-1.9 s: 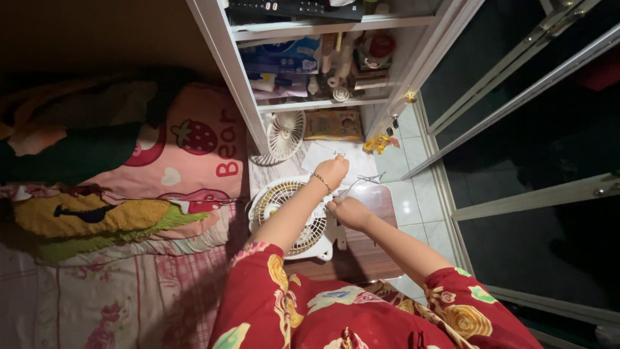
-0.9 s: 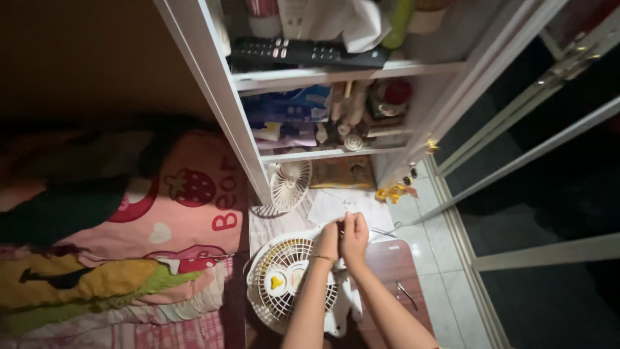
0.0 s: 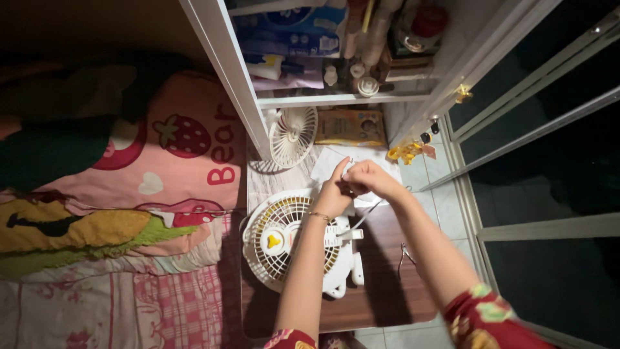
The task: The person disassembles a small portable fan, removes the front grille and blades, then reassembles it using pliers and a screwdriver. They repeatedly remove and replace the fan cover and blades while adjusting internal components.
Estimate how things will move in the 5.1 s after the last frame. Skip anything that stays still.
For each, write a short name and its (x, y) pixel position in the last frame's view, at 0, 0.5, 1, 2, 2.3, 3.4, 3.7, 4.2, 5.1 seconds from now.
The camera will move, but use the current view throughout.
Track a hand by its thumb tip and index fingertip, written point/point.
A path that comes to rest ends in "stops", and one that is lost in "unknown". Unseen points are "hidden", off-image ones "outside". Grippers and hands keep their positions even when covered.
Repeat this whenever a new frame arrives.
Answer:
red-handled screwdriver: (347, 180) (344, 193) (339, 196) (343, 200) (344, 205) (358, 186) (376, 147) (363, 220) (379, 239)
left hand: (352, 193)/(348, 159) (351, 187)/(351, 167) (345, 187)/(344, 172) (355, 190)/(352, 182) (361, 193)/(358, 183) (336, 208)/(331, 212) (336, 209)/(328, 209) (326, 185)/(322, 182) (336, 187)/(320, 183)
right hand: (343, 176)/(357, 188) (350, 168)/(352, 187) (349, 178)/(354, 185) (353, 190)/(354, 186) (358, 198)/(349, 195) (340, 172)/(348, 190) (347, 144)/(361, 157) (353, 207)/(347, 201) (353, 211)/(346, 198)

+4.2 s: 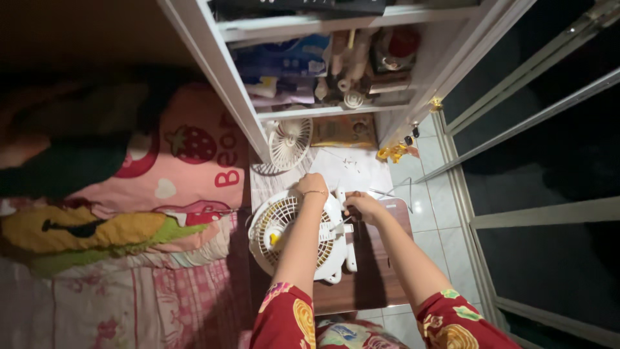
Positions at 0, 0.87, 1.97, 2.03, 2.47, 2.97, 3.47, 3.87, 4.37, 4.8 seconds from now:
yellow and white portable fan: (295, 237) (295, 241) (298, 237) (297, 237) (294, 233) (296, 238) (294, 217) (313, 214) (315, 226) (311, 227)
red-handled screwdriver: (347, 211) (356, 224) (360, 203) (375, 202) (357, 241) (349, 277) stops
left hand: (320, 185)/(317, 182) (328, 186)/(315, 182) (284, 195)/(276, 194) (274, 196)/(265, 195) (257, 211)/(256, 223) (259, 215)/(259, 222) (248, 184)/(251, 182) (295, 187)/(288, 170) (315, 201)/(286, 182) (294, 208)/(285, 193)
right hand: (344, 203)/(340, 199) (343, 206)/(337, 195) (353, 191)/(355, 192) (363, 187)/(366, 192) (351, 234)/(361, 227) (341, 232)/(344, 222) (346, 215)/(345, 212) (344, 224)/(344, 216) (321, 235)/(317, 190) (330, 236)/(325, 192)

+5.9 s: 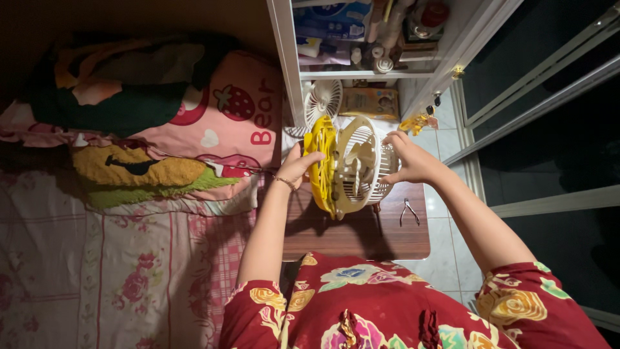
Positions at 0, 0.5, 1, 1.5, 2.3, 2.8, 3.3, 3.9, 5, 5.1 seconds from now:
yellow and white portable fan: (351, 167) (350, 167) (344, 169) (345, 169) (349, 168) (354, 170) (380, 165) (387, 164) (360, 164) (361, 162)
left hand: (322, 155)/(317, 141) (315, 154)/(313, 143) (301, 157)/(302, 148) (306, 157)/(305, 147) (311, 157)/(311, 143) (348, 163)/(333, 144) (337, 175)/(337, 180) (357, 175)/(344, 173) (328, 182)/(330, 176) (328, 183)/(330, 176)
right hand: (384, 182)/(384, 143) (384, 182)/(383, 143) (376, 181)/(377, 143) (376, 183)/(377, 144) (383, 183)/(385, 145) (376, 188)/(376, 147) (420, 186)/(413, 142) (425, 186)/(421, 145) (413, 176)/(417, 136) (413, 174)/(416, 135)

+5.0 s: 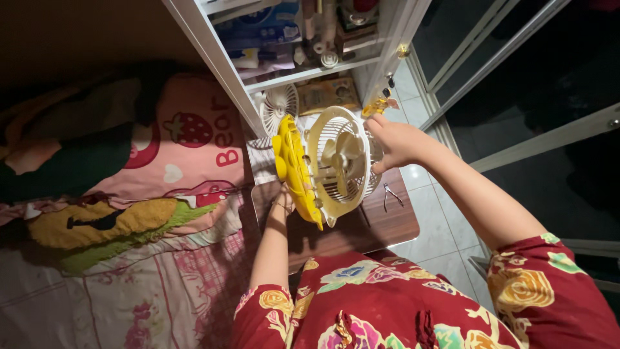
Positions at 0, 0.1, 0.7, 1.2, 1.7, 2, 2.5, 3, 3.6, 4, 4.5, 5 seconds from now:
yellow and white portable fan: (327, 168) (328, 166) (329, 165) (329, 167) (323, 175) (326, 175) (331, 177) (331, 175) (321, 169) (323, 168) (329, 180) (331, 191)
left hand: (303, 191)/(304, 184) (303, 192)/(304, 184) (312, 186)/(312, 181) (305, 183)/(308, 183) (294, 186)/(282, 181) (294, 186)/(279, 185) (298, 186)/(285, 184) (286, 185)/(288, 199) (283, 162)/(272, 163) (298, 175)/(285, 159) (309, 188)/(307, 165) (298, 176)/(287, 159)
right hand: (378, 172)/(373, 132) (377, 170)/(371, 131) (376, 170)/(373, 132) (373, 172)/(368, 133) (370, 193)/(361, 150) (363, 196)/(357, 157) (364, 194)/(359, 169) (369, 146)/(367, 150) (359, 178)/(357, 168) (356, 177)/(353, 168) (345, 155)/(342, 150) (307, 168)/(313, 165)

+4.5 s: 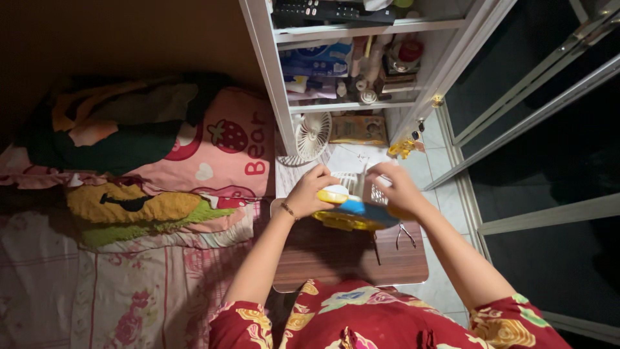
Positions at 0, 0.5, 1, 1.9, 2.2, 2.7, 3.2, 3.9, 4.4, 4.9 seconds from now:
yellow and white portable fan: (356, 202) (354, 213) (333, 232) (335, 225) (329, 219) (329, 214) (331, 208) (336, 202) (334, 201) (335, 236)
red-handled screwdriver: (375, 244) (375, 244) (375, 244) (375, 244) (375, 227) (376, 210) (407, 182) (426, 158) (421, 153) (403, 166)
left hand: (336, 205)/(338, 184) (325, 194)/(317, 176) (324, 175)/(326, 182) (321, 169)/(323, 180) (297, 162)/(302, 176) (313, 175)/(297, 168) (337, 175)/(327, 156) (360, 163)/(361, 150) (355, 158)/(355, 149) (354, 187)/(352, 186)
right hand: (374, 181)/(372, 176) (336, 187)/(342, 185) (328, 199)/(332, 190) (354, 182)/(353, 186) (383, 209)/(383, 212) (366, 210)/(369, 211) (388, 190)/(390, 191) (398, 175)/(399, 172) (381, 171)/(383, 164) (378, 178)/(383, 172)

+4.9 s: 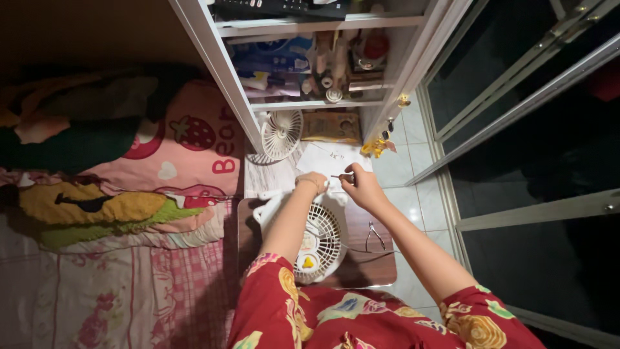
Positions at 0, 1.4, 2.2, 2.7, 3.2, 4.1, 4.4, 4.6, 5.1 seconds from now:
yellow and white portable fan: (304, 238) (306, 244) (309, 238) (309, 241) (311, 244) (314, 249) stops
red-handled screwdriver: (346, 178) (333, 188) hidden hidden hidden (339, 194) (335, 194) stops
left hand: (323, 187)/(322, 186) (307, 194)/(304, 189) (311, 193)/(305, 191) (309, 190)/(305, 190) (315, 199)/(309, 195) (338, 203)/(342, 190) (339, 199)/(339, 191) stops
right hand: (342, 181)/(347, 174) (330, 184)/(340, 184) (339, 184)/(342, 186) (339, 187)/(342, 184) (345, 191)/(349, 190) (345, 200)/(352, 199) (340, 195)/(340, 189) (344, 196)/(345, 191) (335, 192)/(347, 186)

